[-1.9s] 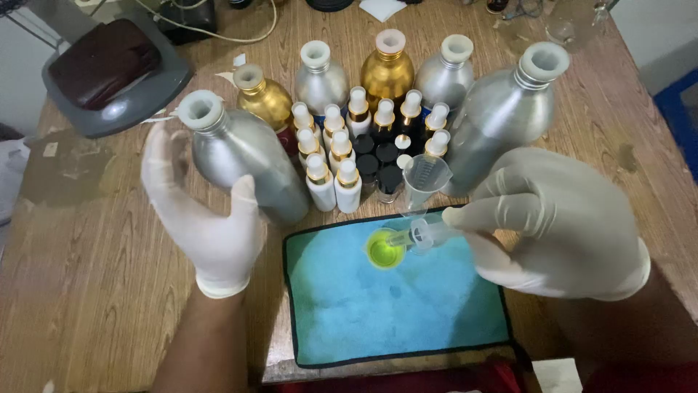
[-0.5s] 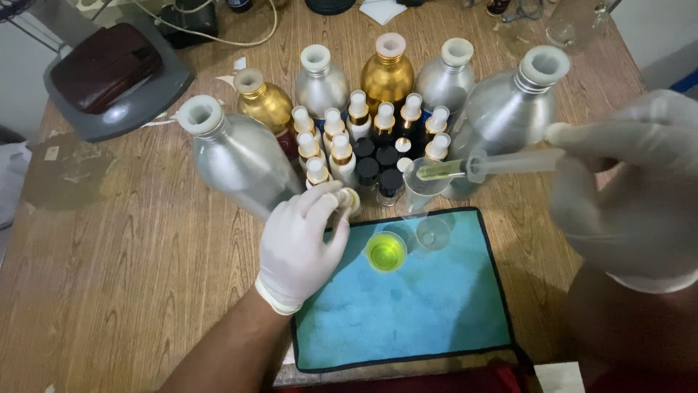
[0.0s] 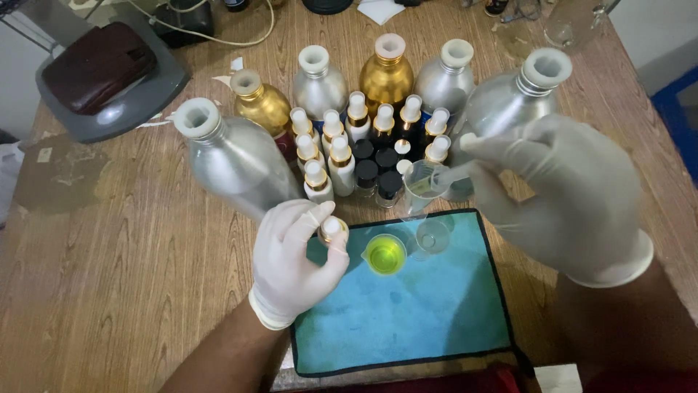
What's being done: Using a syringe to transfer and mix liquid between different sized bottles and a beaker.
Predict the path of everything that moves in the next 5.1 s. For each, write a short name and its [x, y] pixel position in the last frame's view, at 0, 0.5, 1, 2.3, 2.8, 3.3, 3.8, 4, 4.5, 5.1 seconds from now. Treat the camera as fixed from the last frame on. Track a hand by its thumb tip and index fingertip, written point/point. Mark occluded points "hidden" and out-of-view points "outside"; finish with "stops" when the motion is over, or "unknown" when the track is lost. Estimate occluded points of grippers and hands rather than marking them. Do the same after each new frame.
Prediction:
clear plastic syringe: [442, 179] [424, 180] [425, 186] [416, 172] stops
small white bottle: [333, 237] [340, 240] [342, 242] [357, 255] [354, 249] [352, 244] [350, 238] [350, 236] stops
gold and white spray pump with dip tube: [333, 229] [341, 231] [343, 233] [366, 249] [364, 248] [365, 240] [363, 233] stops
left hand: [341, 231]/[326, 204] [348, 234]/[337, 203] [350, 236]/[342, 205] [373, 253]/[368, 224] [366, 263]/[360, 233] [369, 256]/[351, 221] [366, 247]/[347, 217] [371, 248]/[344, 213] [367, 245]/[343, 211] [366, 246]/[346, 214]
right hand: [475, 166]/[470, 144] [434, 163]/[430, 145] [431, 169]/[431, 149] [367, 281]/[380, 244] [358, 264]/[394, 250] [364, 254]/[400, 249] [368, 243]/[389, 237] [369, 260]/[364, 243] [370, 262]/[366, 226] [375, 255]/[368, 241]

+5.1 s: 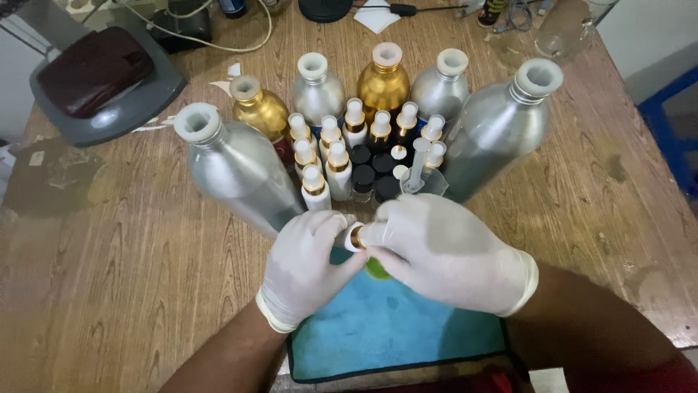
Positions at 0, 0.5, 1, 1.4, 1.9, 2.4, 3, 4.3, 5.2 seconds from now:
clear plastic syringe: [414, 177] [414, 177] [414, 177] [414, 177] [414, 177] [414, 177] [414, 177] [437, 168] [410, 214]
small white bottle: [350, 238] [353, 236] [354, 238] [350, 228] [350, 225] [347, 218] [348, 217] [354, 227] [351, 232]
gold and white spray pump with dip tube: [359, 236] [366, 238] [371, 237] [451, 220] [523, 302] [448, 307] [407, 311] stops
left hand: [365, 252]/[347, 219] [365, 251]/[348, 217] [366, 252]/[349, 219] [364, 239]/[348, 210] [361, 238]/[349, 212] [358, 230]/[342, 204] [361, 228]/[344, 202] [364, 242]/[351, 209] [363, 239]/[357, 212]
right hand: [375, 261]/[368, 247] [369, 266]/[356, 199] [374, 257]/[371, 238] [468, 239]/[457, 204] [558, 296]/[527, 260] [472, 313]/[471, 304] [495, 287]/[489, 267] [455, 150]/[469, 126] [488, 196]/[499, 173]

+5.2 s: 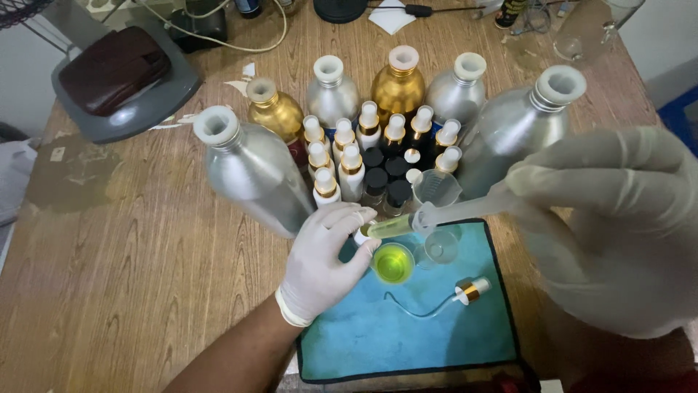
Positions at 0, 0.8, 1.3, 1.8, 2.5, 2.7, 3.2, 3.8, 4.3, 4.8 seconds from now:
clear plastic syringe: [425, 219] [403, 222] [386, 212] [385, 210] [387, 210] [388, 212] [385, 217] [383, 215] [381, 218] hidden
right hand: [506, 203]/[519, 182] [429, 232]/[426, 195] [377, 245]/[380, 161] [370, 230]/[376, 158] [375, 229]/[376, 162] [373, 232]/[378, 175] [377, 233]/[375, 188] [378, 230]/[387, 218] [382, 233]/[381, 217] [381, 240]/[375, 218]

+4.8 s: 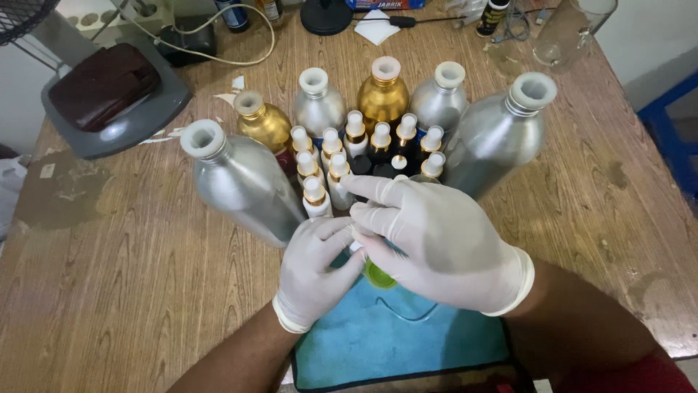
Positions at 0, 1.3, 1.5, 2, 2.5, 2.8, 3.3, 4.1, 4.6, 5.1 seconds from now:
clear plastic syringe: hidden [383, 239] [368, 242] [405, 217] [406, 210] [412, 208] [414, 215] [387, 259] [385, 269] hidden
small white bottle: [356, 246] [356, 249] [356, 251] [360, 239] [351, 214] [347, 210] stops
left hand: [365, 250]/[361, 227] [369, 253]/[363, 229] [369, 256]/[365, 232] [365, 246]/[358, 222] [353, 223]/[344, 215] [352, 224]/[341, 209] [350, 231]/[338, 201] [381, 283]/[370, 237] [389, 290]/[381, 239] [390, 301]/[379, 250]

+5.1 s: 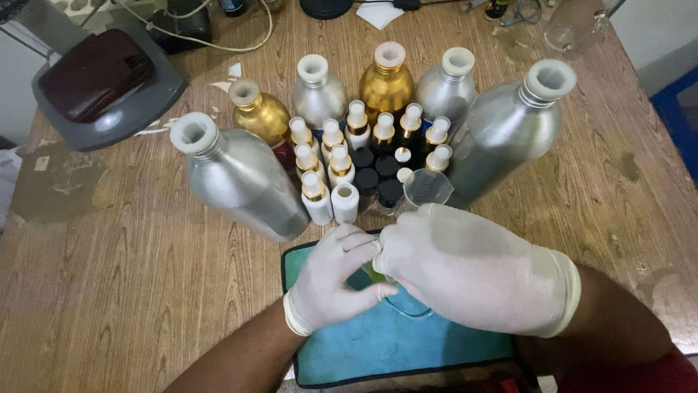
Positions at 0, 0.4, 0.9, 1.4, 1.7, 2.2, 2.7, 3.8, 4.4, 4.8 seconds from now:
left hand: [393, 296]/[382, 245] [393, 295]/[380, 245] [393, 291]/[378, 252] [391, 287]/[381, 255] [393, 290]/[387, 260] stops
right hand: [401, 278]/[408, 272] [405, 281]/[407, 270] [401, 286]/[407, 275] [402, 285]/[407, 273] [406, 288]/[409, 274] [408, 291]/[406, 279] [407, 290]/[410, 279] [413, 282]/[419, 272] stops

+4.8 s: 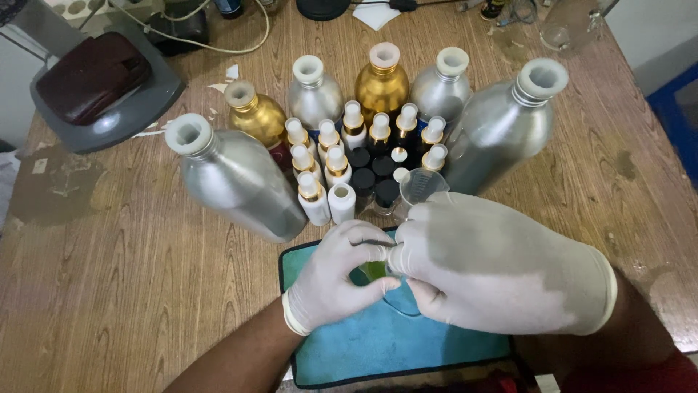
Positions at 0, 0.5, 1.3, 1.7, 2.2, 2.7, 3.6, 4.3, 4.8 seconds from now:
clear plastic syringe: [392, 265] [390, 265] [398, 255] [407, 257] [413, 254] [419, 251] [418, 237] [408, 237] [398, 244]
small white bottle: [341, 203] [341, 203] [341, 203] [346, 205] [345, 215] [341, 226] [352, 245] [357, 246] [358, 250]
left hand: [395, 288]/[389, 257] [391, 286]/[387, 255] [360, 243]/[344, 201] [357, 233]/[345, 184] [349, 230]/[345, 212] [348, 233]/[339, 202] [363, 250]/[350, 212] [370, 254]/[358, 218] [372, 257]/[361, 230]
right hand: [413, 279]/[416, 274] [409, 276]/[410, 270] [420, 260]/[409, 249] [426, 263]/[414, 249] [435, 262]/[422, 250] [436, 256]/[427, 248] [471, 232]/[472, 209] [468, 233]/[485, 227] [440, 249]/[430, 234]

